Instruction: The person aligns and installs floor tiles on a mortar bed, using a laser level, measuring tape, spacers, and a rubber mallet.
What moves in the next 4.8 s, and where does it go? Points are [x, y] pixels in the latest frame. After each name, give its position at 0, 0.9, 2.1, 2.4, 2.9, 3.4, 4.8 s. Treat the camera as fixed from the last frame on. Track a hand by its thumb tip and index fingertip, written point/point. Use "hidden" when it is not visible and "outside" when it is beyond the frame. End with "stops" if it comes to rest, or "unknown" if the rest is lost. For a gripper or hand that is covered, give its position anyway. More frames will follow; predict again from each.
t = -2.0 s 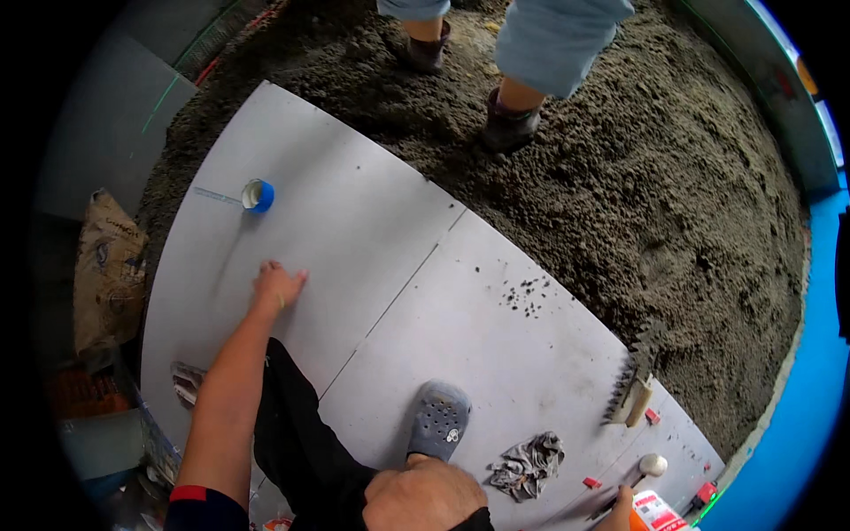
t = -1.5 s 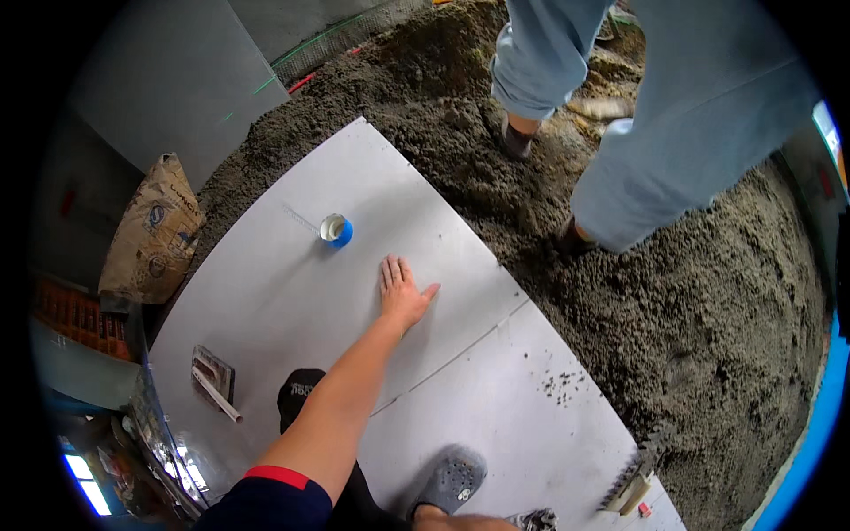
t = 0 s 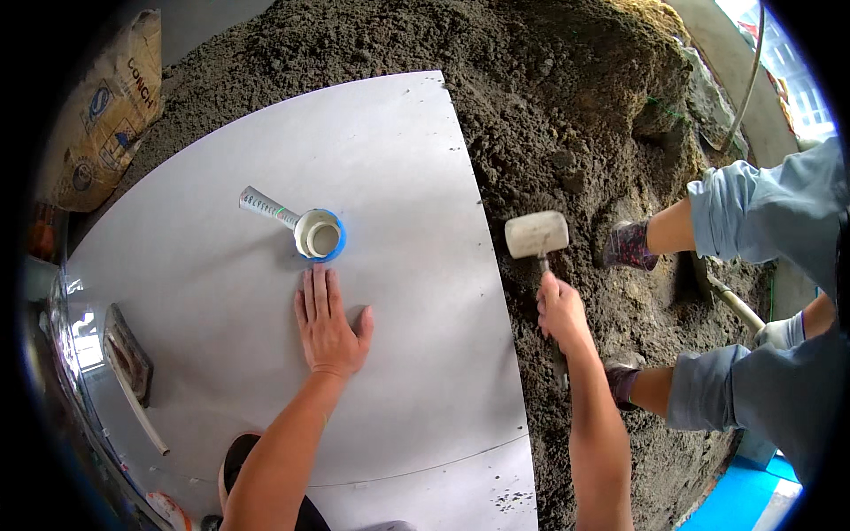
white rubber mallet: [539, 247] [535, 272] [626, 248] [604, 237] [604, 252] [501, 417] outside
right hand: [547, 275]/[540, 302] [530, 303]/[527, 330] [604, 270]/[590, 301] [599, 270]/[589, 297] [581, 282]/[575, 298] [487, 460]/[494, 467] [533, 434]/[531, 421]

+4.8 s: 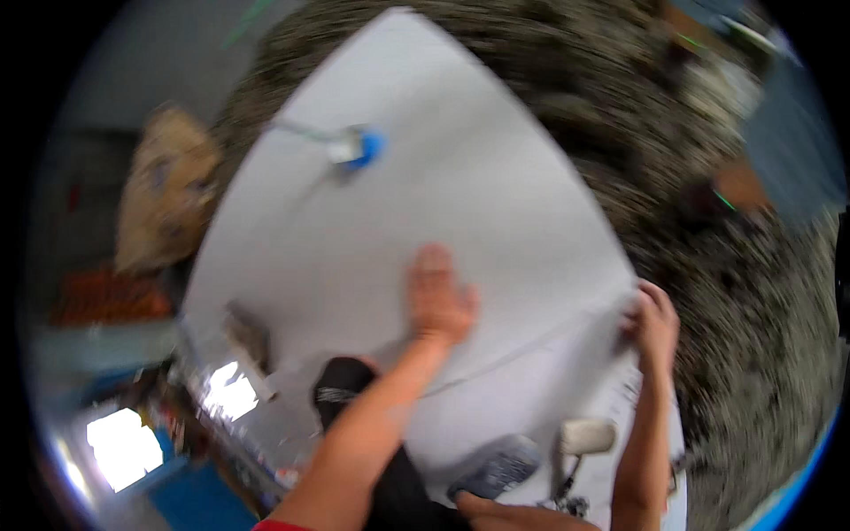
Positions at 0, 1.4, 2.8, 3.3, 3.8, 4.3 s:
flat trowel with long white handle: [248, 342] [253, 340] [243, 426] [236, 427] [229, 428] [253, 330]
open yellow bucket: hidden outside outside outside outside [250, 529]
left hand: [472, 287]/[444, 247] [282, 430]/[278, 418] outside outside outside outside
right hand: [645, 294]/[641, 282] [442, 233]/[447, 222] [262, 422]/[259, 409] [247, 380]/[245, 368] [261, 423]/[260, 413] [284, 329]/[298, 321]

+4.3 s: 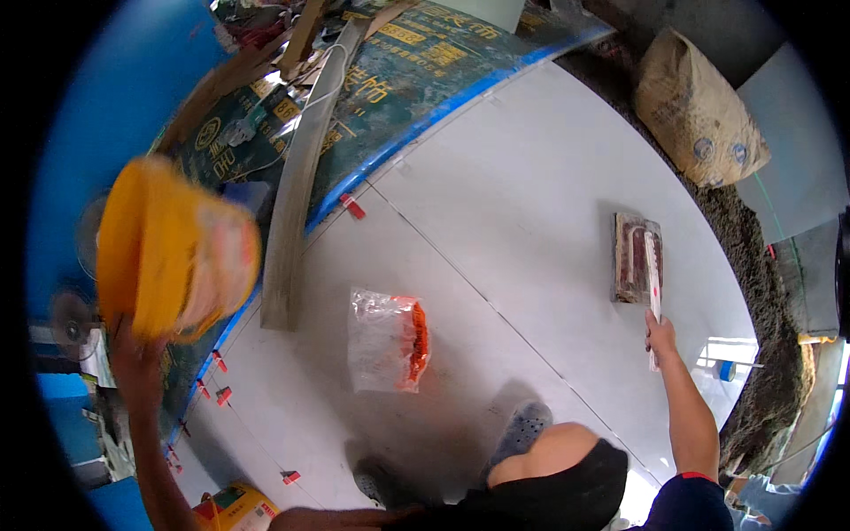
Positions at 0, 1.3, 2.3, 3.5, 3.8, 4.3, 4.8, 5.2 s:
flat trowel with long white handle: [640, 263] [694, 277] hidden hidden hidden hidden hidden hidden
open yellow bucket: [175, 250] [622, 222] stops
red leveling wedge: hidden hidden hidden hidden hidden [459, 213] [454, 199] [427, 209]
bunch of red leveling wedges: hidden hidden hidden [500, 206] [466, 231] [421, 208] [363, 178] [372, 185]
left hand: [152, 334]/[132, 310] [469, 292]/[478, 282] [472, 189]/[459, 158] [476, 204]/[502, 199] [458, 204]/[481, 212] [418, 199]/[427, 197] [371, 188]/[355, 181] [387, 197]/[363, 189]
right hand: [646, 311]/[648, 322] [605, 205]/[607, 199] [670, 229]/[652, 237] [501, 210]/[498, 215] [466, 232]/[460, 240] [455, 194]/[449, 206] [445, 199]/[458, 194] [426, 196]/[443, 204]

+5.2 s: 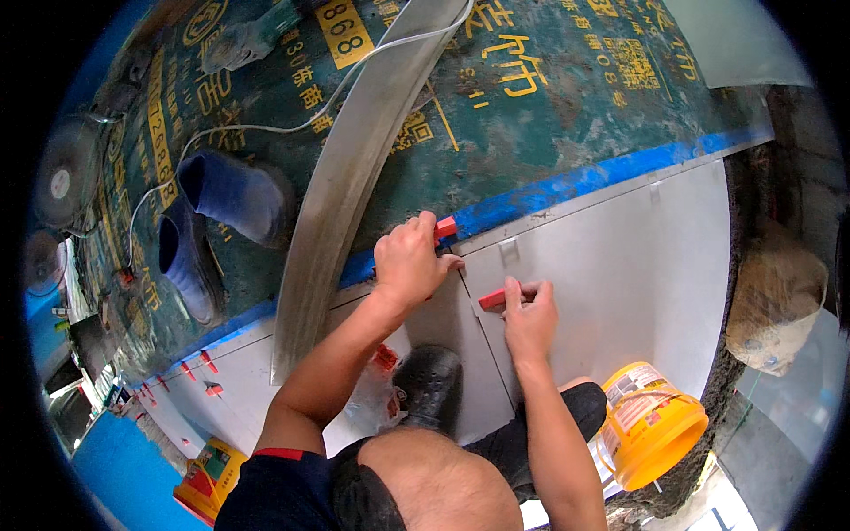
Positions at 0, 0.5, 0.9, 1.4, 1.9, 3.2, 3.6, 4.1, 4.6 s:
red leveling wedge: [502, 297] [484, 303] [477, 310] [467, 307] stops
red leveling wedge: hidden hidden hidden hidden [501, 322] [507, 252] stops
bunch of red leveling wedges: [442, 230] [443, 232] [445, 238] [436, 233] [464, 315] hidden hidden hidden hidden
left hand: [459, 261]/[429, 236] [455, 263]/[429, 237] [460, 269]/[431, 243] [451, 256]/[423, 237] [474, 334]/[474, 311] [462, 262]/[484, 227] [458, 262]/[483, 223] [470, 269]/[487, 222] [504, 301]/[507, 240]
right hand: [509, 281]/[522, 295] [482, 312]/[521, 304] [465, 320]/[502, 320] [466, 306]/[483, 306] [506, 335]/[513, 317] [504, 267]/[518, 262] [500, 264]/[515, 256] [509, 282]/[514, 232] [515, 283]/[512, 237]

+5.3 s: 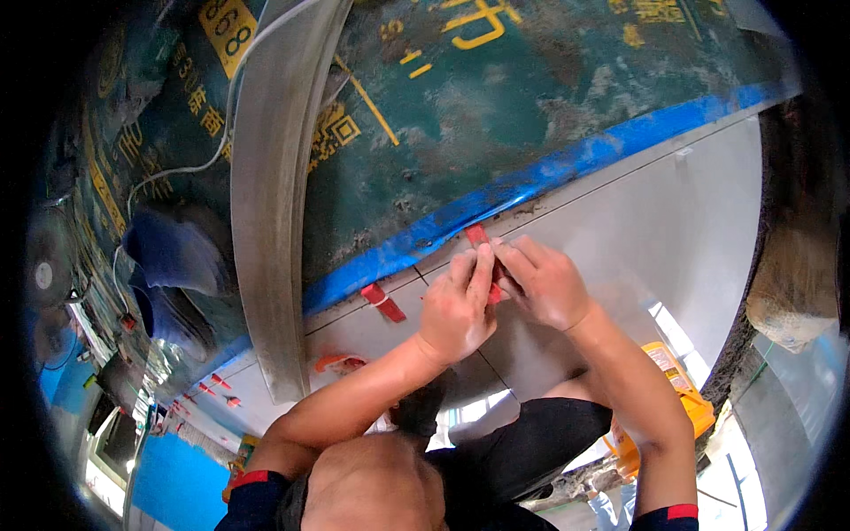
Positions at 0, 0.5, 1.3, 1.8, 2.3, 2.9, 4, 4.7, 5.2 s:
red leveling wedge: hidden hidden hidden hidden hidden hidden [544, 328] [679, 128] [679, 136]
bunch of red leveling wedges: hidden [430, 257] [434, 237] [442, 236] [444, 247] hidden [501, 315] hidden hidden
left hand: [487, 299]/[490, 247] [427, 258]/[431, 232] [435, 236]/[433, 224] [443, 232]/[436, 224] [449, 240]/[446, 238] [450, 257]/[477, 219] [518, 332]/[514, 310] [524, 367]/[522, 349] [535, 330]/[527, 317]
right hand: [502, 286]/[494, 245] [480, 268]/[503, 256] [480, 263]/[496, 258] [486, 262]/[503, 261] [520, 216]/[517, 234] [503, 228]/[501, 206] [537, 315]/[536, 297] [671, 116]/[680, 119] [669, 134]/[682, 133]

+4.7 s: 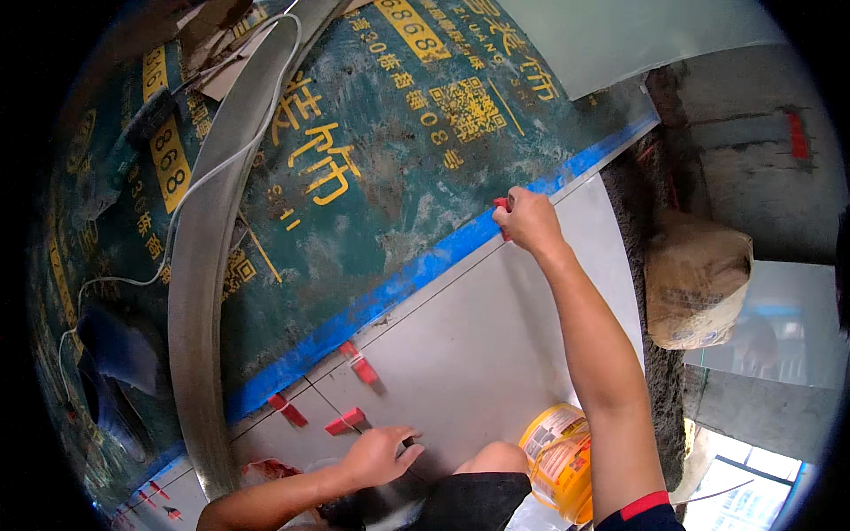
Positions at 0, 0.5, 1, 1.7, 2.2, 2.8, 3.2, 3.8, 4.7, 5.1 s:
red leveling wedge: [505, 218] [505, 224] [513, 225] [513, 241] stops
bunch of red leveling wedges: hidden hidden [417, 322] [573, 265] [555, 217] [578, 158] [586, 180] stops
left hand: [422, 451]/[417, 437] [416, 415]/[409, 408] [418, 274]/[423, 259] [502, 248]/[465, 225] [508, 245]/[483, 231] [547, 152]/[560, 150] [557, 166]/[561, 168] [573, 185]/[545, 164] [577, 182]/[560, 152] [574, 166]/[566, 143]
right hand: [502, 209]/[512, 209] [502, 225]/[514, 220] [399, 344]/[393, 338] [557, 265]/[561, 277] [541, 221]/[548, 226] [564, 253]/[590, 254] [563, 250]/[587, 250] [556, 250]/[582, 249] [557, 239]/[585, 237] [558, 236]/[584, 235]

